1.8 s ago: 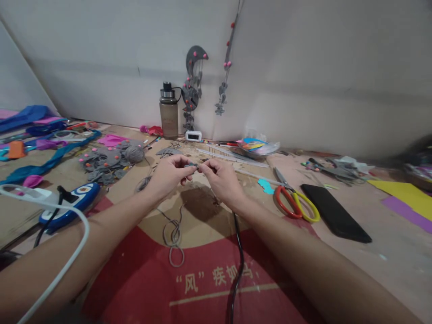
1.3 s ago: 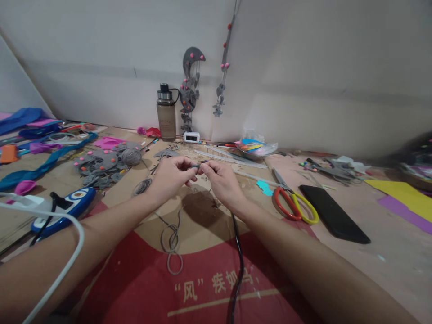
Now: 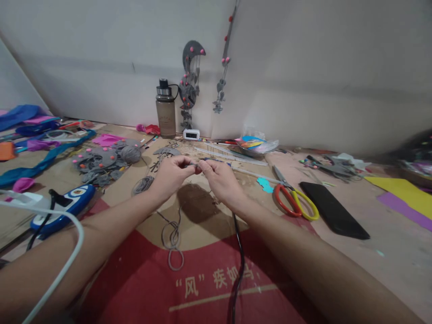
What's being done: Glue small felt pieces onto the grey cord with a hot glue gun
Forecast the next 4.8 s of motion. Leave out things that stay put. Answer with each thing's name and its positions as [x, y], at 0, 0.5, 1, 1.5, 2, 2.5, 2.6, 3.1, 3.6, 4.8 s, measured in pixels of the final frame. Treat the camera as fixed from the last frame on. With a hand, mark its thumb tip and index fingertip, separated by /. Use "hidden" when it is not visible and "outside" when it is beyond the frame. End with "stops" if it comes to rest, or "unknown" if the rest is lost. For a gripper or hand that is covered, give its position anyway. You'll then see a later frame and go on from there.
right hand: [200, 161]/[198, 174] [200, 164]/[199, 167] [201, 165]/[202, 169] [198, 168]/[196, 167] [202, 166]/[201, 166] [201, 169]/[199, 170] [200, 170]/[198, 169] [198, 170]/[200, 173] stops

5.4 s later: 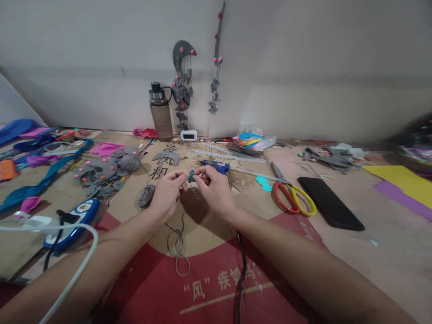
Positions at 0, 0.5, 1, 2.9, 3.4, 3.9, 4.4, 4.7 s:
small teal and grey felt star: [191, 176] [198, 173] [198, 172] [181, 160] [179, 162] stops
grey cord: [179, 245] [179, 245] [179, 245] [173, 226] stops
blue hot glue gun: [220, 167] [220, 167] [220, 167] [209, 158] [204, 164] stops
left hand: [192, 173]/[190, 175] [199, 170]/[195, 173] [198, 170]/[196, 172] [178, 159]/[175, 163] [178, 159]/[174, 166] stops
right hand: [196, 177]/[195, 178] [201, 172]/[201, 174] [201, 173]/[199, 180] [207, 172]/[206, 162] [205, 177]/[201, 170] stops

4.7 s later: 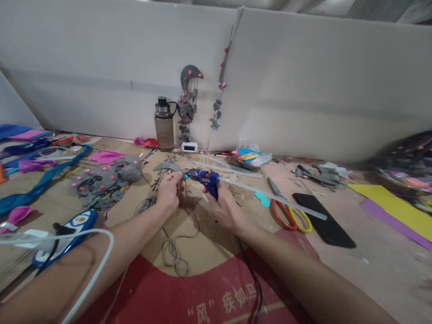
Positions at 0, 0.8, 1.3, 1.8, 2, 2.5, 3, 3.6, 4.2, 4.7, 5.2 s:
small teal and grey felt star: [185, 176] [185, 175] [187, 174] [193, 178] [192, 177] [195, 179] [196, 181] [199, 181] [199, 182] [189, 176] [179, 171]
grey cord: [175, 243] [175, 243] [175, 243] [176, 244] [176, 244] [177, 244] [177, 244] [177, 244] [176, 244] [175, 242] [184, 237]
blue hot glue gun: [209, 179] [213, 176] [220, 178] [225, 183] stops
left hand: [184, 172]/[180, 179] [183, 172]/[180, 178] [185, 173]/[183, 176] [191, 176]/[190, 177] [190, 175]/[189, 177] [195, 177]/[192, 180] [196, 179]/[194, 182] [198, 180]/[196, 181] [200, 181]/[198, 185] [189, 174]/[186, 175] [177, 169]/[175, 172]
right hand: [207, 192]/[205, 184] [210, 190]/[208, 184] [221, 184]/[227, 187] [193, 183]/[200, 177] [197, 181]/[199, 179] [198, 180]/[199, 183] [199, 178]/[202, 184] [200, 180]/[201, 180] [201, 183]/[200, 182] [199, 185]/[199, 185] [208, 181]/[207, 187]

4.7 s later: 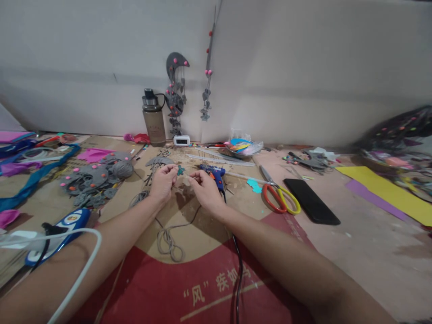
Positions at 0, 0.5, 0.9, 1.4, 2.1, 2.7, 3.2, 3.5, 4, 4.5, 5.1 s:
small teal and grey felt star: [180, 169] [170, 165] [171, 166] [174, 166] [175, 166] [177, 168] [178, 166] [179, 166] [182, 168] [183, 167] [183, 165]
grey cord: [169, 234] [178, 228] [177, 227] [165, 218] [168, 217] [168, 223] [170, 224] [176, 228] stops
blue hot glue gun: [216, 174] [216, 174] [216, 174] [216, 174] [216, 174] [216, 174] [216, 174] [216, 174] [213, 172] [215, 170] [221, 157]
left hand: [180, 167]/[178, 168] [168, 163]/[166, 166] [170, 163]/[168, 167] [172, 164]/[171, 167] [172, 165]/[172, 168] [177, 165]/[175, 168] [177, 165]/[175, 169] [177, 164]/[175, 168] [182, 166]/[179, 168] stops
right hand: [190, 178]/[190, 178] [197, 172]/[197, 178] [187, 213]/[183, 220] [172, 238]/[170, 238] [172, 248]/[173, 243] [174, 247]/[172, 245] [177, 249]/[176, 247] [172, 278]/[180, 260] [214, 177]/[219, 179] [218, 180]/[221, 177] [216, 170]/[218, 163]

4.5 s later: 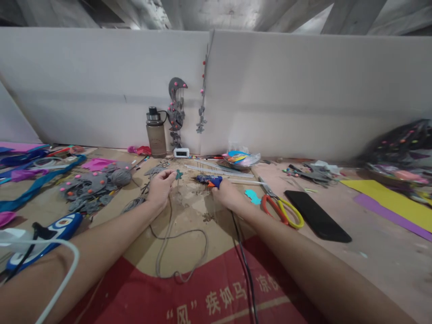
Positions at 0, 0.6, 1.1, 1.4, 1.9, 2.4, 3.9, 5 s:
blue hot glue gun: [213, 181] [218, 166] [212, 173] [208, 178] [208, 178] [208, 178] [207, 179] [212, 176]
right hand: [214, 189]/[218, 188] [210, 176]/[212, 170] unknown

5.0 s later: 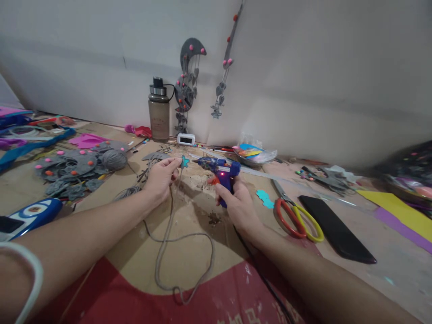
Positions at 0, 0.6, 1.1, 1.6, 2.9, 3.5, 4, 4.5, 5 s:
small teal and grey felt star: [185, 162] [188, 164] [189, 165] [190, 168] [193, 173] stops
grey cord: [167, 240] [167, 239] [168, 240] [178, 237] stops
blue hot glue gun: [223, 170] [228, 177] [232, 181] stops
left hand: [184, 159]/[181, 164] [187, 160]/[185, 163] [187, 163]/[186, 163] [191, 164]/[188, 166] [190, 164]/[194, 168] [197, 172]/[193, 172] stops
right hand: [218, 182]/[217, 177] [227, 176]/[237, 183] [188, 171]/[198, 165] [194, 168]/[195, 170] [197, 170]/[195, 171] stops

